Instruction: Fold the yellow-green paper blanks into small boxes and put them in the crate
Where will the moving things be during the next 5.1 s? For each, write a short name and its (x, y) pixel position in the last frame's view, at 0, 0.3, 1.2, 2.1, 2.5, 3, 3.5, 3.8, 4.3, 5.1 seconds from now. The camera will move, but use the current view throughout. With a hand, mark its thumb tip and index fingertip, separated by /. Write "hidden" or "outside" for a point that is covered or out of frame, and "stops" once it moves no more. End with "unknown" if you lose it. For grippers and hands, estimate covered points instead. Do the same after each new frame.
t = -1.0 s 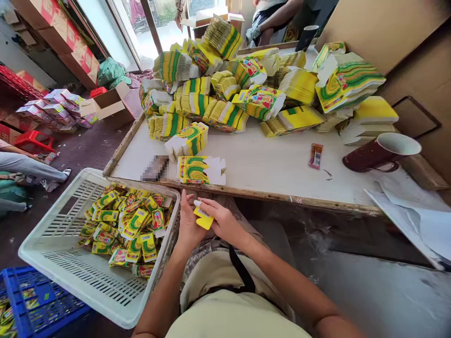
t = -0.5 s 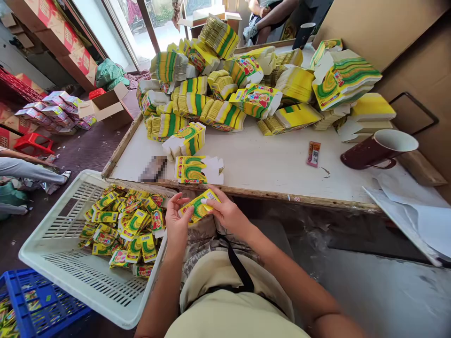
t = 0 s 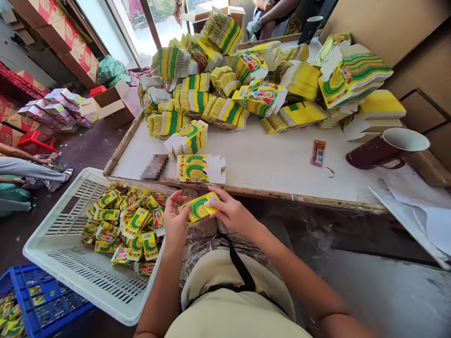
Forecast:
yellow-green paper box: (199, 207) (203, 211) (139, 219) (143, 218) (143, 218) (143, 218) (143, 218) (143, 218) (143, 218) hidden
yellow-green paper box: (200, 168) (200, 168) (197, 168) (194, 205) (202, 213) (210, 214) (204, 203) (198, 207) (194, 208) (150, 209)
left hand: (192, 204)/(180, 193) (193, 205)/(182, 194) (164, 215)/(157, 210) (189, 206)/(190, 200) (210, 233)/(203, 199) (213, 225)/(208, 204) (205, 217)/(189, 203) (191, 208)/(181, 203) (188, 205)/(180, 197) (144, 210)/(140, 208)
right hand: (211, 213)/(205, 207) (214, 220)/(210, 212) (203, 180)/(201, 171) (201, 211)/(204, 210) (206, 218)/(197, 216) (206, 205)/(199, 194) (213, 205)/(202, 192) (210, 211)/(202, 207) (208, 214)/(200, 210) (195, 197)/(195, 174)

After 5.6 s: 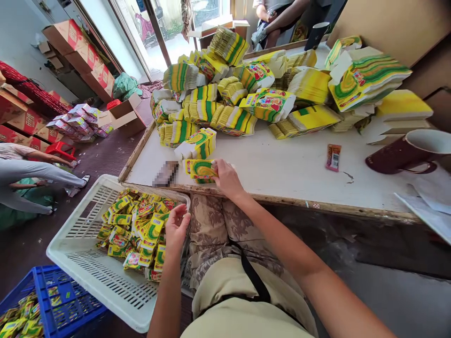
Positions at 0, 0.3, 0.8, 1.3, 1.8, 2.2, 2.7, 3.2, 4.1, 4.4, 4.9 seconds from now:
yellow-green paper box: (201, 168) (182, 210) (190, 212) (200, 208) (216, 217) (221, 222) (216, 215) (214, 211) (178, 235) (167, 242) (167, 242)
yellow-green paper box: hidden (211, 169) (211, 169) (211, 169) (211, 169) (211, 169) (211, 169) (211, 169) (204, 170) (200, 171) (197, 201)
left hand: (189, 212)/(184, 205) (172, 205)/(186, 196) (191, 211)/(189, 202) (193, 209)/(192, 206) (222, 229)/(213, 201) (223, 228)/(217, 216) (222, 222)/(212, 203) (205, 209)/(198, 204) unknown
right hand: (214, 178)/(210, 167) (198, 225)/(198, 207) (203, 219)/(201, 214) (209, 213)/(212, 216) (218, 221)/(213, 209) (217, 217)/(204, 208) (219, 217)/(210, 198) (224, 219)/(218, 213) (215, 171)/(212, 162) (214, 180)/(211, 169) (203, 214)/(203, 203)

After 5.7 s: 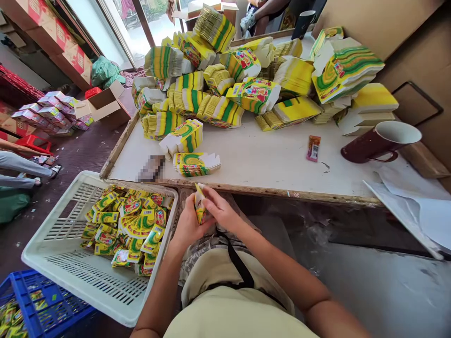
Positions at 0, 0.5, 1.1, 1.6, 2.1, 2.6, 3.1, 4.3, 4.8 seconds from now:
yellow-green paper box: (199, 204) (202, 216) (199, 207) (196, 197) (193, 205) (156, 206) (146, 222) stops
yellow-green paper box: (196, 163) (196, 163) (196, 163) (196, 163) (196, 163) (196, 163) (185, 163) (197, 207) (201, 205)
left hand: (211, 217)/(197, 194) (206, 220)/(203, 205) (199, 215)/(194, 201) (193, 204)/(179, 194) (188, 201)/(179, 196) (150, 205)/(143, 204) (173, 206)/(167, 200) (205, 218)/(195, 195) (207, 221)/(202, 202)
right hand: (203, 199)/(200, 182) (199, 203)/(191, 193) (204, 212)/(197, 200) (206, 205)/(200, 197) (208, 213)/(202, 208) (195, 191)/(193, 170) (198, 171)/(195, 158) (203, 207)/(203, 190) (196, 213)/(192, 191)

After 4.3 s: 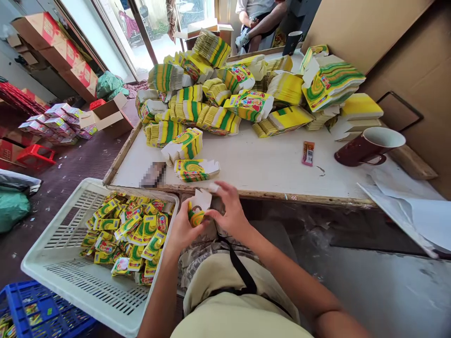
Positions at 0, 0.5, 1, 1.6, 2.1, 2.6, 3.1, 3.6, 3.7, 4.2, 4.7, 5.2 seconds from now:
yellow-green paper box: (198, 209) (202, 207) (195, 204) (196, 203) (170, 216) (147, 228) stops
yellow-green paper box: (196, 169) (196, 169) (196, 169) (196, 169) (190, 169) (172, 206) (189, 204) (207, 208) (209, 210) (200, 217) (195, 211) (196, 208)
left hand: (206, 221)/(196, 198) (208, 224)/(203, 206) (191, 210)/(181, 201) (190, 205)/(185, 199) unknown
right hand: (204, 209)/(203, 193) (198, 216)/(193, 194) (205, 211)/(198, 194) (202, 212)/(200, 191) (199, 171)/(198, 159) (187, 222)/(186, 200) (205, 200)/(205, 205) (209, 199)/(210, 185) (205, 203)/(200, 196) (202, 218)/(194, 198) (208, 219)/(199, 212) (207, 214)/(198, 208)

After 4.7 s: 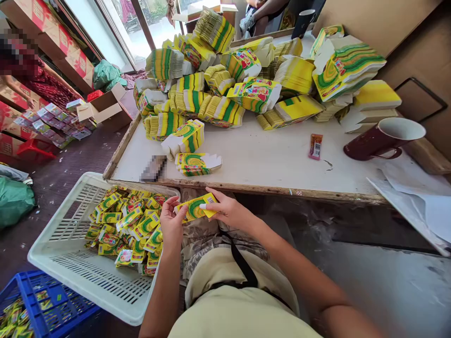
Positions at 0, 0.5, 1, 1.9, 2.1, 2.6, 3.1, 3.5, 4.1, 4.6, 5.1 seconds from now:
yellow-green paper box: (197, 207) (198, 204) (194, 202) (147, 229) stops
yellow-green paper box: (198, 163) (198, 163) (198, 163) (174, 200) (180, 198) (198, 202) (203, 216) (197, 201) (194, 205) (126, 221) (141, 221)
yellow-green paper box: hidden hidden hidden (196, 163) (196, 163) (196, 163) (196, 163) (196, 163) (196, 163) (191, 165) (172, 202)
left hand: (187, 205)/(177, 198) (192, 203)/(181, 198) (188, 202)/(179, 196) (166, 196)/(178, 191) (165, 201)/(178, 191) (206, 220)/(194, 192) (207, 220)/(202, 203) (200, 207)/(185, 196) (187, 202)/(185, 196) (140, 214)/(135, 213) (169, 202)/(176, 188)
right hand: (209, 215)/(200, 208) (209, 210)/(200, 204) (204, 205)/(200, 185) (189, 216)/(188, 194) (188, 213)/(188, 199) (202, 210)/(194, 209) (198, 213)/(191, 193) (205, 204)/(201, 182) (202, 212)/(202, 200) (198, 169)/(195, 162) (189, 210)/(187, 192)

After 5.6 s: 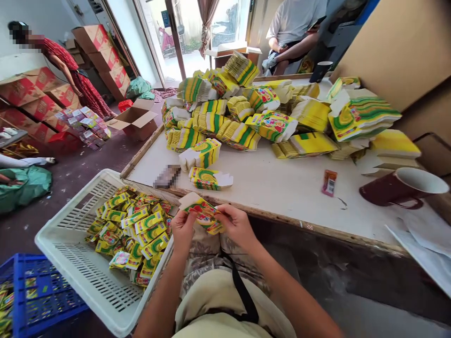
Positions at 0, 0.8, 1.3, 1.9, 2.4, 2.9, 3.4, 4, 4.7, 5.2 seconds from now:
yellow-green paper box: (202, 212) (219, 228) (211, 214) (207, 219) (202, 214) (203, 217) (202, 217) (202, 213) (201, 220) (211, 218)
left hand: (195, 210)/(195, 206) (218, 240)/(219, 221) (214, 226)/(198, 210) (203, 216)/(198, 209) (195, 211)/(190, 205) (198, 214)/(193, 208) (195, 212)/(190, 206) (198, 215)/(193, 209) (197, 218)/(193, 214) (206, 219)/(201, 213)
right hand: (216, 212)/(212, 212) (215, 218)/(209, 206) (222, 216)/(220, 197) (218, 226)/(214, 219) (213, 225)/(207, 214) (213, 226)/(208, 212) (216, 224)/(210, 221) (212, 215)/(212, 194) (206, 213)/(206, 204) (213, 208)/(215, 207)

